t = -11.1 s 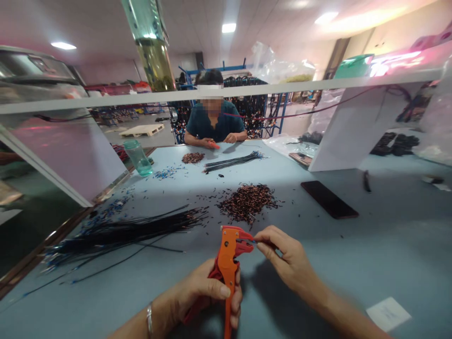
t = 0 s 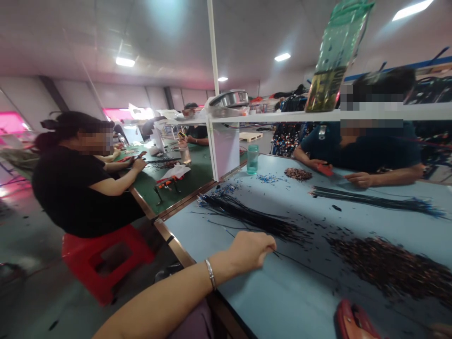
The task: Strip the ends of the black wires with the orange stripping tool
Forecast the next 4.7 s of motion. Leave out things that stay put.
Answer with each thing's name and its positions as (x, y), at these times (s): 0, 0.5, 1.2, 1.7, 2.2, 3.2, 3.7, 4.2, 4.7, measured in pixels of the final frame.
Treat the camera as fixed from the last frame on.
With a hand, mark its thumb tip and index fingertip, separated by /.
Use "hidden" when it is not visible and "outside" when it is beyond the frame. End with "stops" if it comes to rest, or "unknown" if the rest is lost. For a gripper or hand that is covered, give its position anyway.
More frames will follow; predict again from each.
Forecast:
orange wire stripping tool: hidden hidden (385, 338) outside (424, 328) outside outside outside outside
single black wire with blue tip: (277, 253) (267, 248) (263, 257) (248, 256) (243, 258) (245, 259) (242, 262) (240, 270) (245, 271)
left hand: (269, 251)/(273, 253) (259, 246)/(261, 247) (308, 289)/(321, 282) (309, 275)/(308, 283) (307, 272)/(306, 282) (317, 277)/(317, 284) (322, 273)/(320, 276) (335, 284)/(329, 286) (362, 322)/(343, 314)

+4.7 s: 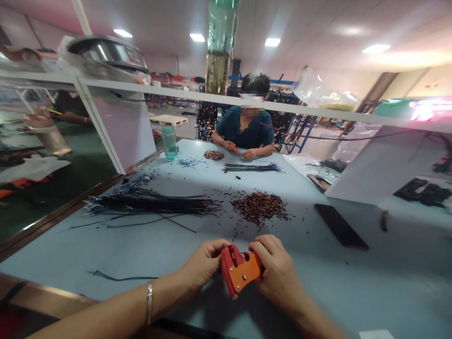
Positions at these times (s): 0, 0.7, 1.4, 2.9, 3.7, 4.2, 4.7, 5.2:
orange wire stripping tool: (247, 269) (248, 270) (247, 263) (286, 238) (245, 259) (251, 230) (261, 212) (279, 214)
single black wire with blue tip: (152, 278) (157, 276) (156, 278) (151, 258) (136, 265) (134, 265) (133, 266) (136, 263)
left hand: (242, 260)/(235, 261) (242, 268)/(241, 266) (248, 263)/(241, 266) (229, 251)/(236, 245) (211, 238)/(216, 240) stops
right hand: (257, 258)/(250, 257) (255, 256)/(248, 255) (253, 253)/(248, 258) (267, 243)/(268, 245) (259, 260)/(248, 251) (265, 229)/(255, 221) (273, 210)/(266, 208) (290, 204)/(282, 210)

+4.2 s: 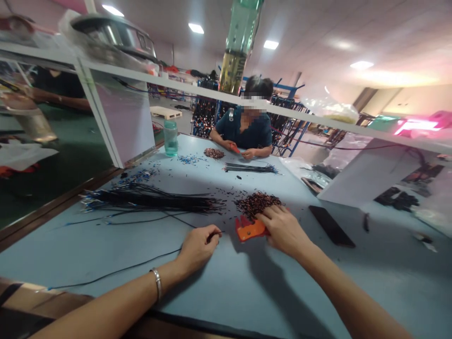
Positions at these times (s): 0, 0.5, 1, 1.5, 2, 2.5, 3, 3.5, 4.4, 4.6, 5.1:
orange wire stripping tool: (255, 229) (264, 211) (281, 214) (274, 265) (279, 224) (367, 272) (306, 210) (257, 250) (219, 179) (220, 185) (253, 187)
single black wire with blue tip: (141, 264) (141, 264) (145, 261) (151, 259) (151, 257) (172, 246) (168, 247) (150, 257) stops
right hand: (269, 228)/(259, 220) (275, 210)/(268, 208) (292, 205)/(285, 211) (293, 264)/(281, 257) (291, 232)/(288, 226) (394, 288)/(386, 286) (313, 219)/(317, 214) (270, 250)/(264, 243) (221, 181)/(223, 176) (223, 186)/(225, 181) (255, 189)/(258, 184)

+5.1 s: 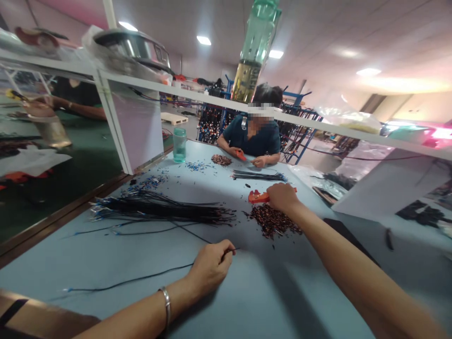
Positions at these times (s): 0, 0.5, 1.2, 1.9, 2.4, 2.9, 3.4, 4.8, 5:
orange wire stripping tool: (264, 197) (260, 200) (248, 188) (282, 191) (263, 184) (274, 196) (283, 196) hidden hidden
single black wire with blue tip: (155, 274) (156, 274) (158, 273) (156, 272) (161, 272) (155, 274) (154, 273) (180, 261) (173, 264)
right hand: (267, 199)/(269, 193) (263, 202)/(264, 196) (251, 190)/(254, 185) (286, 194)/(288, 192) (262, 188)/(267, 183) (276, 200)/(278, 196) (284, 196)/(287, 193) unknown

